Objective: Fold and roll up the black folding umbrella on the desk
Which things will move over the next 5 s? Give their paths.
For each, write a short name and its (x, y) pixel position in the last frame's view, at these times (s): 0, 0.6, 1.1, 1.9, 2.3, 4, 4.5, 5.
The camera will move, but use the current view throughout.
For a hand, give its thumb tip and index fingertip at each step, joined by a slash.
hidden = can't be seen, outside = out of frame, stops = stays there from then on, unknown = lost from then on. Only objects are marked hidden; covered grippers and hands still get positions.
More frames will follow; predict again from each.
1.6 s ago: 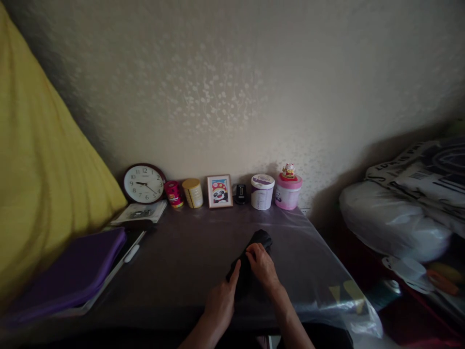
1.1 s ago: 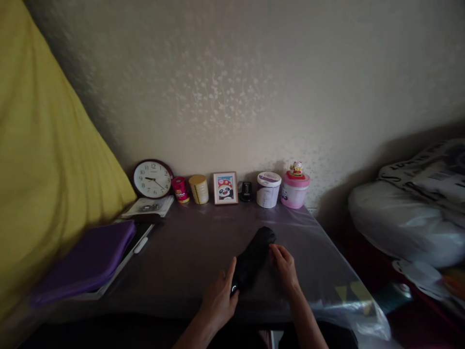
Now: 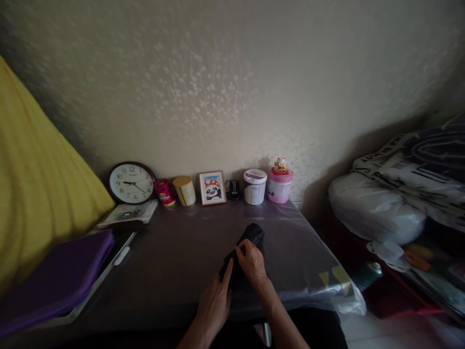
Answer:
black folding umbrella: (241, 254) (242, 254) (235, 251) (235, 250) (234, 249) hidden (253, 249) (259, 254)
left hand: (224, 288)/(230, 261) (225, 287)/(229, 259) (214, 271)/(212, 251) unknown
right hand: (240, 247)/(239, 250) (278, 256)/(276, 254) (278, 258)/(275, 257) (279, 261)/(275, 260) (279, 262)/(275, 262) unknown

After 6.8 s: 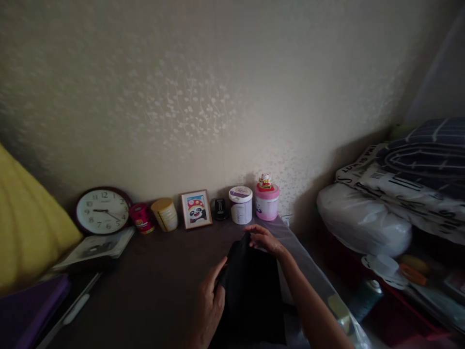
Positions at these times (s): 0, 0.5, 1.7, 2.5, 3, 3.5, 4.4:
left hand: (218, 286)/(228, 262) (213, 290)/(219, 283) (213, 290)/(223, 282) (203, 293)/(210, 275) (219, 335)/(215, 299) unknown
right hand: (251, 238)/(246, 231) (247, 236)/(244, 232) (248, 232)/(249, 239) (241, 233)/(242, 232) (237, 231)/(239, 232) (237, 236)/(237, 237) (228, 293)/(222, 288)

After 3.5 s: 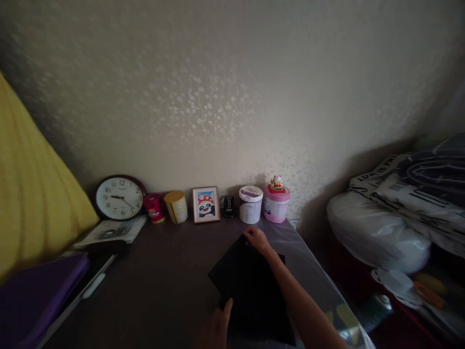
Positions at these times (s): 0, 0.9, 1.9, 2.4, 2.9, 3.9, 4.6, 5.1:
right hand: (245, 234)/(246, 236) (236, 289)/(231, 284) (291, 269)/(291, 266) unknown

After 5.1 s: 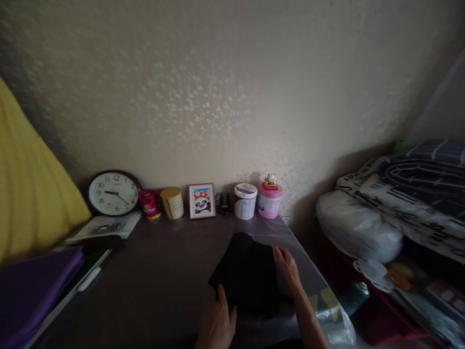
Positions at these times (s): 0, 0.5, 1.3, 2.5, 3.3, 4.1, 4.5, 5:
right hand: (276, 249)/(274, 248) (260, 286)/(266, 274) (226, 275)/(224, 261) (224, 282)/(215, 281) (234, 235)/(231, 232) (270, 266)/(269, 266) (268, 271)/(267, 272) (268, 265)/(264, 262)

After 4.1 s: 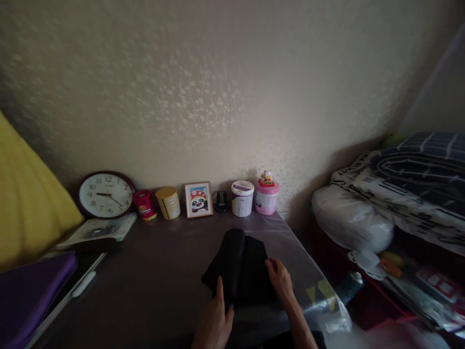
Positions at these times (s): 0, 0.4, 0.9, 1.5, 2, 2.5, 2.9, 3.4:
left hand: (229, 304)/(220, 278) (229, 303)/(219, 277) (229, 303)/(219, 277) (227, 303)/(218, 278) (225, 307)/(215, 278) (225, 311)/(225, 278) stops
right hand: (268, 261)/(268, 261) (266, 266)/(265, 267) (266, 260)/(262, 257) (223, 246)/(225, 240) (218, 253)/(220, 244) (216, 264)/(212, 256) (232, 256)/(226, 250) (235, 238)/(232, 232)

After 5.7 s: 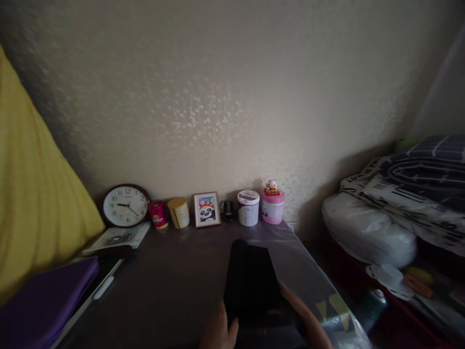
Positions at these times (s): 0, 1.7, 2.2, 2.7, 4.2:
left hand: (234, 320)/(224, 295) (234, 316)/(225, 290) (235, 325)/(232, 296) (235, 321)/(234, 297) (236, 318)/(225, 288)
right hand: (283, 299)/(276, 285) (227, 277)/(226, 264) (227, 283)/(223, 274) (227, 286)/(221, 289) (271, 279)/(272, 276)

